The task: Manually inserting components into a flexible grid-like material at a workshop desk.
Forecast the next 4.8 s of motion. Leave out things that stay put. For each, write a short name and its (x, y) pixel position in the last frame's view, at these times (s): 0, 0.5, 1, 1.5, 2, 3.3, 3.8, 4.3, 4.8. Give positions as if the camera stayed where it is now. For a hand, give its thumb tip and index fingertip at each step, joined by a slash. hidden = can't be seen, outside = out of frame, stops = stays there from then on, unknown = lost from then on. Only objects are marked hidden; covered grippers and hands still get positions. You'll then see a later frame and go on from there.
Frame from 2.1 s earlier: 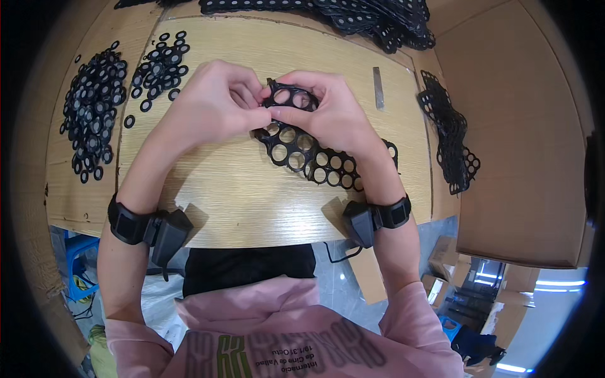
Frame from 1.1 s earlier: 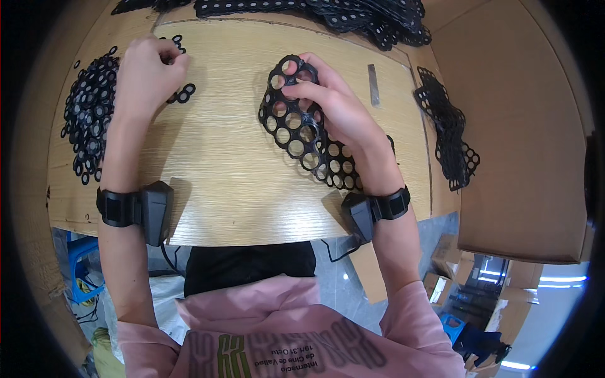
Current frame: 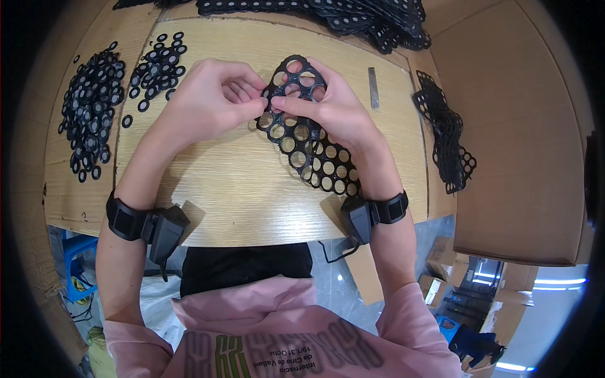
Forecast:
black rubber grid with empty holes: (306, 137) (302, 150) (306, 136) (310, 127) (309, 133) (321, 128) (379, 149) (551, 254) (493, 133)
black ring with grey center: hidden hidden (252, 113) (266, 80) (267, 93) (261, 74) (233, 49) hidden hidden
black ring with grey center: hidden hidden hidden hidden (255, 49) (255, 49) (255, 49) (264, 60) hidden
left hand: (260, 103)/(259, 92) (257, 112)/(253, 111) (231, 76)/(224, 88) (260, 92)/(261, 73) (267, 100)/(267, 87) (258, 64)/(263, 71) (221, 46)/(224, 49) (262, 70)/(262, 58) (233, 77)/(237, 65)
right hand: (275, 103)/(283, 75) (263, 117)/(272, 88) (274, 104)/(285, 78) (290, 83)/(304, 64) (276, 94)/(292, 74) (296, 103)/(311, 80) (384, 132)/(410, 113) (558, 252)/(569, 252) (513, 87)/(526, 85)

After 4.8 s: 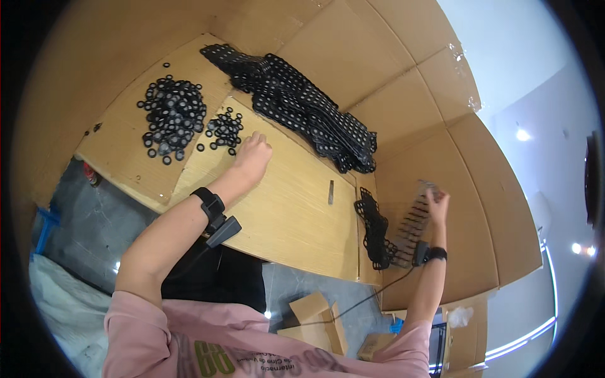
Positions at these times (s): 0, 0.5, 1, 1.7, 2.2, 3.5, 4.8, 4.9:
small bunch of black rings: (225, 129) (224, 127) (233, 131) (220, 131) (211, 132) (229, 145) (193, 134) (193, 134)
left hand: (258, 160)/(262, 153) (257, 162)/(255, 148) (230, 146)/(235, 129) (226, 156)/(233, 139) (211, 158)/(215, 122) (246, 160)/(255, 137) (194, 70)/(192, 65) (190, 70)/(184, 65)
right hand: (429, 193)/(441, 190) (299, 194)/(306, 176) (230, 151)/(255, 122) (226, 116)/(226, 114) (219, 129)/(223, 124) (254, 161)/(257, 144) (295, 169)/(293, 164) (294, 169)/(293, 165)

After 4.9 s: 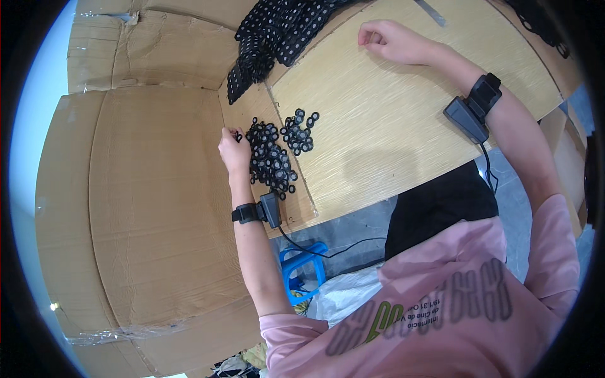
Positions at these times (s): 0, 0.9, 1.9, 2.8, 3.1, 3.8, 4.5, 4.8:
small bunch of black rings: (299, 132) (299, 132) (301, 119) (292, 139) (292, 140) (296, 140) hidden hidden
left hand: (239, 128)/(234, 132) (273, 123)/(260, 107) (313, 107)/(306, 104) (247, 125)/(239, 123) (312, 130)/(300, 114) (305, 125)/(299, 135) (232, 126)/(233, 138) (240, 129)/(238, 134)

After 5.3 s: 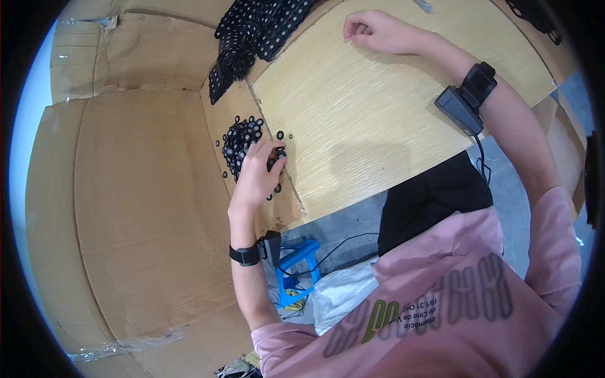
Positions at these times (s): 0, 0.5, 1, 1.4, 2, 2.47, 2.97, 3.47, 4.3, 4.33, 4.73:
black rubber sheet with grey discs: hidden hidden hidden hidden hidden hidden hidden (251, 10) (392, 119) (392, 119) (400, 118)
flat metal blade: (422, 5) (422, 5) (422, 5) (422, 5) (422, 5) (422, 5) (422, 5) (422, 5) (422, 5) (422, 5) outside
left hand: (283, 160)/(280, 147) (239, 142)/(231, 130) (273, 132)/(268, 122) (239, 133)/(236, 126) (317, 80)/(319, 78) (319, 75)/(323, 75) (322, 78)/(325, 77) (297, 64)/(318, 60) (338, 110)/(334, 93) (340, 116)/(335, 95) (352, 149)/(338, 127)
right hand: (354, 38)/(349, 36) (353, 40)/(349, 38) (354, 38)/(349, 36) (359, 39)/(353, 38) outside outside outside outside (461, 82)/(454, 68) (461, 70)/(454, 56) (425, 2)/outside

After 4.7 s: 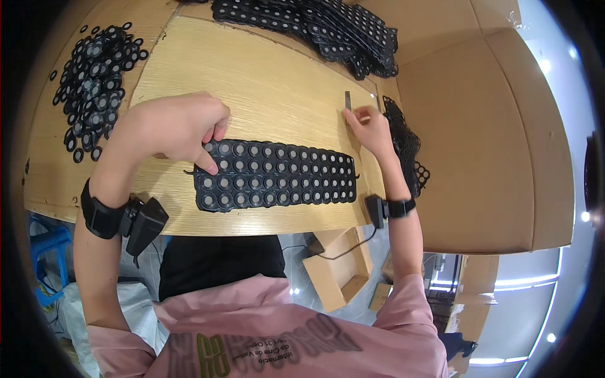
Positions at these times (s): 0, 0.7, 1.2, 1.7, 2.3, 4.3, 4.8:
black rubber sheet with grey discs: (276, 176) (278, 159) (269, 160) (271, 166) (277, 166) (283, 169) (283, 168)
flat metal blade: (348, 106) (321, 98) (274, 125) (268, 146) (255, 147) (258, 156) (287, 152)
left hand: (208, 170)/(211, 138) (234, 128)/(234, 114) (227, 120)/(220, 116) (221, 114)/(216, 111) (217, 115)/(214, 111) (227, 117)/(226, 111) (231, 117)/(233, 107)
right hand: (348, 116)/(357, 116) (320, 80)/(311, 89) (268, 96)/(259, 111) (247, 127)/(254, 136) (238, 129)/(241, 135) (248, 124)/(257, 141) (271, 136)/(270, 149)

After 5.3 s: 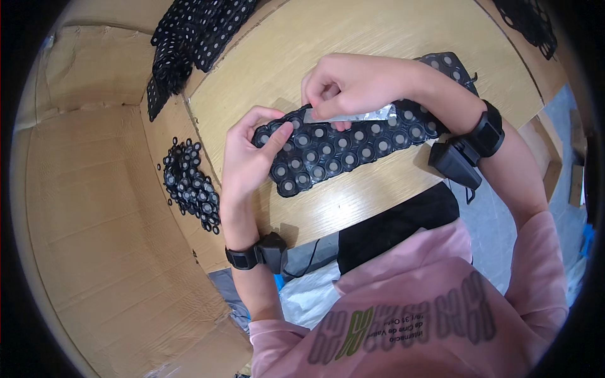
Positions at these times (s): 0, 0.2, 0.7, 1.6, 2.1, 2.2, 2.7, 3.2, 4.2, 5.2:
flat metal blade: (350, 115) (348, 118) (342, 130) (356, 117) (354, 122) (353, 122) (346, 123) (357, 116) hidden (358, 118)
right hand: (317, 118)/(336, 118) (312, 120)/(332, 118) (310, 119)/(328, 120) (319, 118)/(349, 115) (320, 117)/(345, 111) (318, 119)/(339, 114) (310, 117)/(331, 115) (325, 115)/(352, 111) (316, 119)/(334, 119) (320, 113)/(343, 117)

